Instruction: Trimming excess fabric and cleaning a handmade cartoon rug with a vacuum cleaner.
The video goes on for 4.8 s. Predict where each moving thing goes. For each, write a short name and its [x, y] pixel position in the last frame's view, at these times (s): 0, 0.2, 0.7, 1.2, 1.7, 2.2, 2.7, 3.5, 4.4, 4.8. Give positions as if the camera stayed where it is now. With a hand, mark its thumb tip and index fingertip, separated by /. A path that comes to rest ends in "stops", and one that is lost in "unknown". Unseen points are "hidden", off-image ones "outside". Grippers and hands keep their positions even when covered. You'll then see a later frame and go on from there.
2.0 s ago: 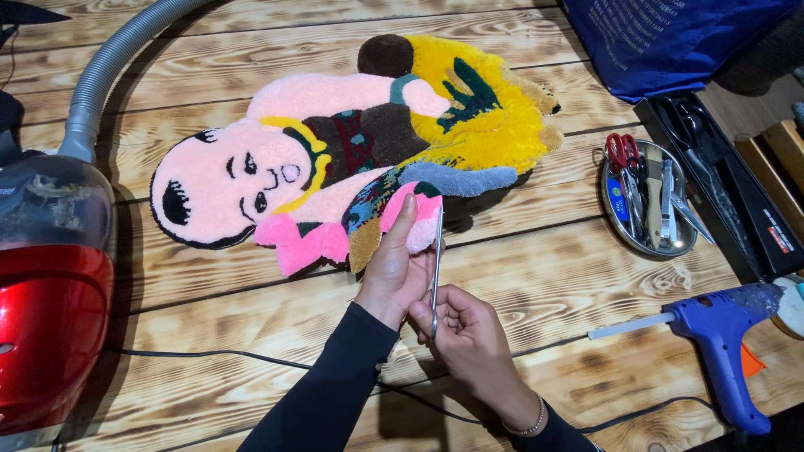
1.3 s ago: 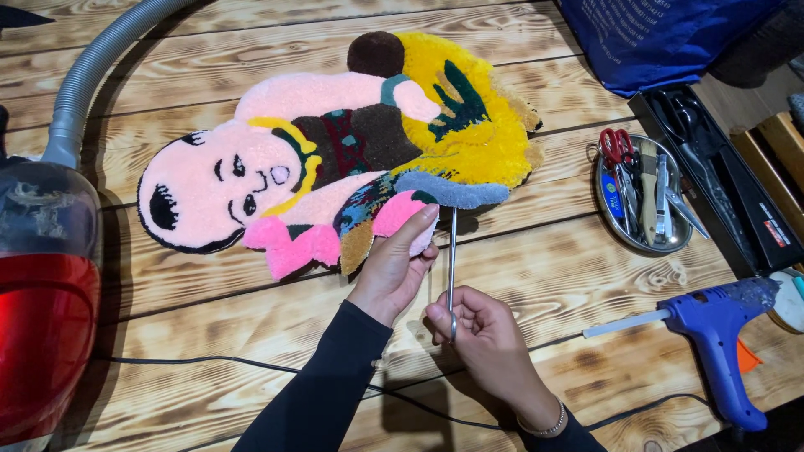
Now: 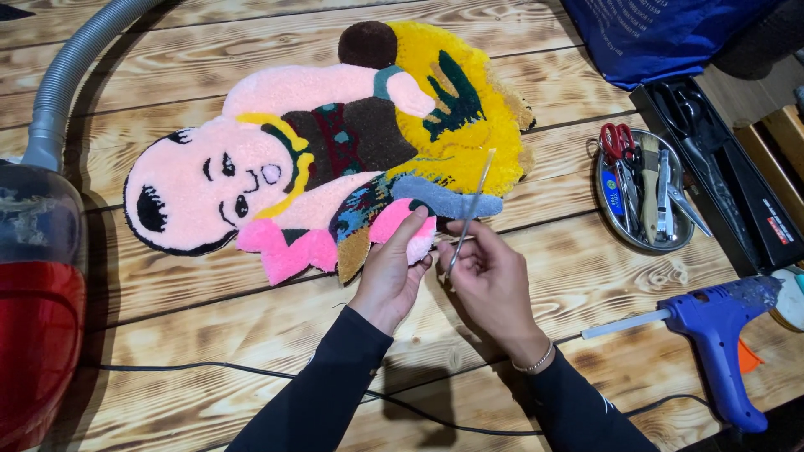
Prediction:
long silver scissors: [467, 220] [482, 207] [490, 200] [491, 207] [489, 207] [493, 212] [493, 216] [479, 217] [454, 267] [447, 306]
left hand: [418, 215]/[423, 219] [419, 215]/[423, 218] [426, 217]/[431, 219] [426, 221]/[434, 224] [418, 218]/[425, 225] [435, 228]/[434, 236] [411, 242]/[421, 257] [413, 260]/[413, 224] [412, 256]/[413, 231] [405, 257]/[421, 230]
right hand: [434, 260]/[444, 222] [442, 233]/[451, 228] [447, 222]/[460, 217] [443, 223]/[460, 217] [440, 220]/[458, 218] [445, 227]/[462, 223] [444, 232]/[462, 224] [427, 233]/[446, 225] [434, 295]/[441, 297] [432, 339]/[443, 356]

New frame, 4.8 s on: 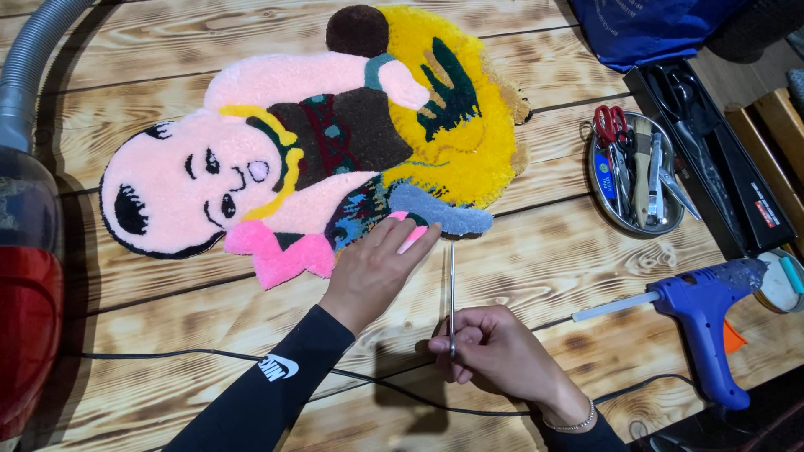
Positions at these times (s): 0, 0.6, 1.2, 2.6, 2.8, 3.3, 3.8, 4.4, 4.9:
long silver scissors: [451, 305] [440, 295] [436, 293] [436, 290] [435, 290] [434, 291] [426, 294] stops
right hand: [436, 339]/[447, 355] [432, 321]/[431, 349] [431, 320]/[426, 346] [439, 319]/[435, 347] [436, 319]/[436, 350] [434, 320]/[420, 342] [414, 324]/[415, 347] [414, 324]/[419, 350] [409, 322]/[413, 345]

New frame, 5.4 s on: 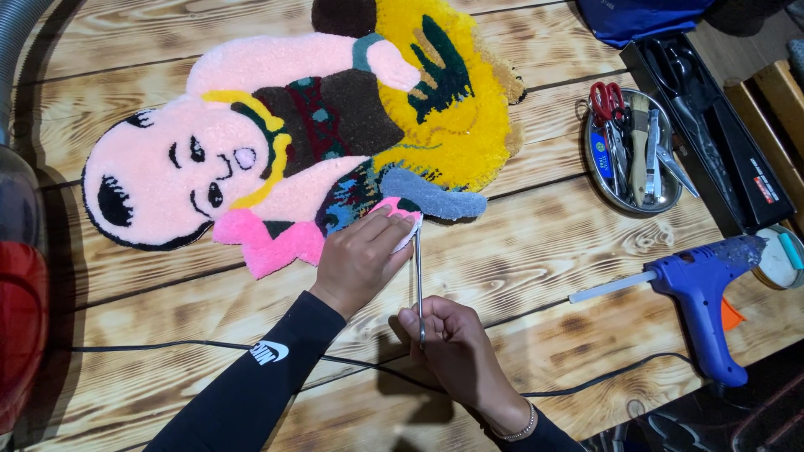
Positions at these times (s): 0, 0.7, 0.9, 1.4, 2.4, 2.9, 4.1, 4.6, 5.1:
right hand: [405, 312]/[409, 337] [403, 311]/[407, 337] [402, 311]/[402, 335] [405, 309]/[409, 335] [415, 309]/[418, 340] [406, 305]/[404, 328] [404, 299]/[407, 329] [394, 300]/[399, 327] [412, 289]/[403, 321]

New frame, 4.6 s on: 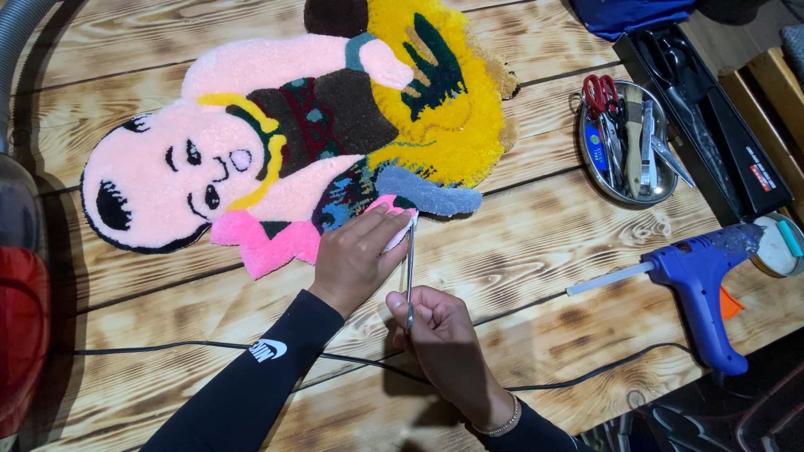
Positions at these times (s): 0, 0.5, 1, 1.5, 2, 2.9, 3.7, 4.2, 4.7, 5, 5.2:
right hand: [391, 297]/[397, 325] [409, 286]/[401, 318] [407, 287]/[401, 318] [399, 285]/[403, 325] [399, 283]/[397, 317] [401, 295]/[406, 329] [402, 292]/[406, 328] stops

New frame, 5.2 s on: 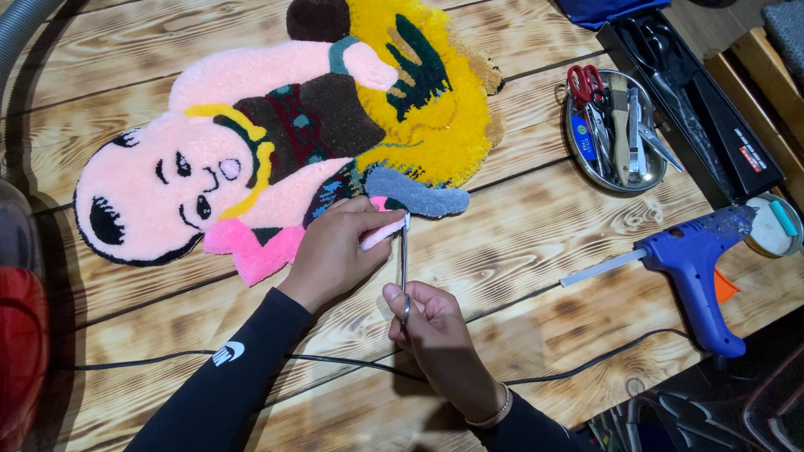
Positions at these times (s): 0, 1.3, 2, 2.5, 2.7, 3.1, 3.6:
long silver scissors: [404, 270] [404, 268] [403, 270] [450, 248] [452, 241] [431, 187] [460, 185]
left hand: [388, 243]/[400, 216] [387, 244]/[400, 216] [387, 241]/[399, 215] [386, 235]/[399, 210] [391, 240]/[397, 216] [392, 226]/[398, 196] [378, 173]/[385, 157]
right hand: [388, 289]/[394, 320] [390, 287]/[392, 316] [385, 291]/[387, 314] [446, 292]/[445, 292] [453, 286]/[460, 276] [437, 228]/[439, 205] [496, 232]/[511, 202]

